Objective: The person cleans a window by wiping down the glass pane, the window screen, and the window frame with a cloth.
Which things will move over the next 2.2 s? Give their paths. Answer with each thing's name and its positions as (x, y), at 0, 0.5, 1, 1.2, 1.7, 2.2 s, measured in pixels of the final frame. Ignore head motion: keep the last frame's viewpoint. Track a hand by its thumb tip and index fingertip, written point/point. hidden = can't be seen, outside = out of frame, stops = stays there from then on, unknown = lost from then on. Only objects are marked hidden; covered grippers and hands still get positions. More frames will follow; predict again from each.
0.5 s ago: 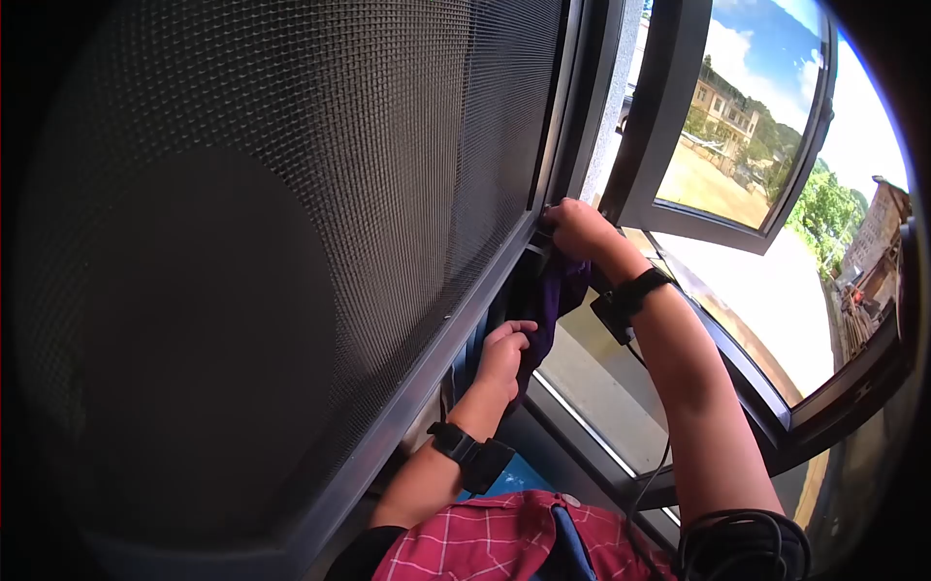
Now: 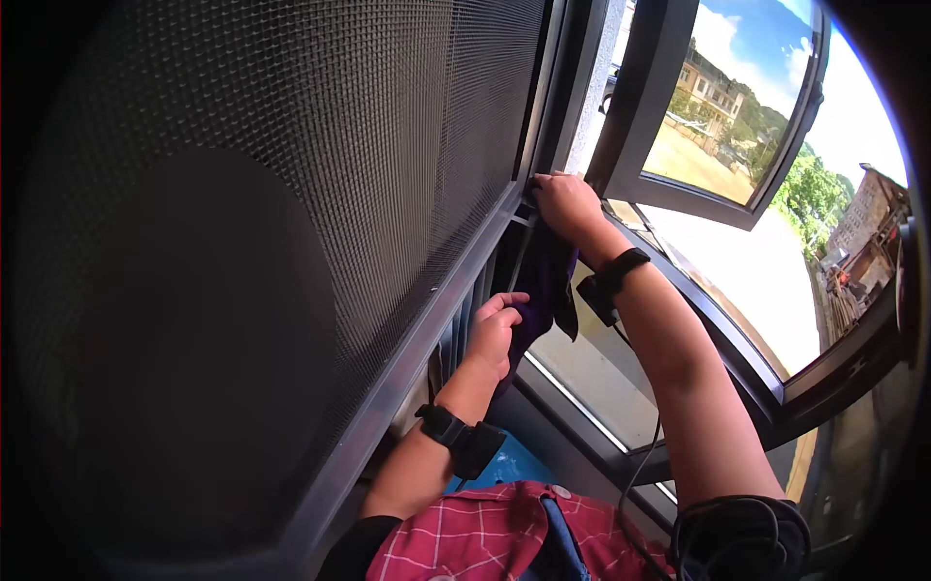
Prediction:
dark purple cloth: (541, 288) (576, 323) (679, 425) (704, 457) (692, 456) (734, 468)
left hand: (518, 314)/(528, 294) (547, 342)/(560, 322) (659, 404)/(675, 389) (694, 430)/(710, 418) (666, 417)/(682, 408) (770, 418)/(795, 389)
right hand: (542, 190)/(544, 189) (608, 238)/(607, 237) (744, 381)/(743, 377) (765, 411)/(765, 408) (764, 450)/(759, 439) (749, 482)/(745, 473)

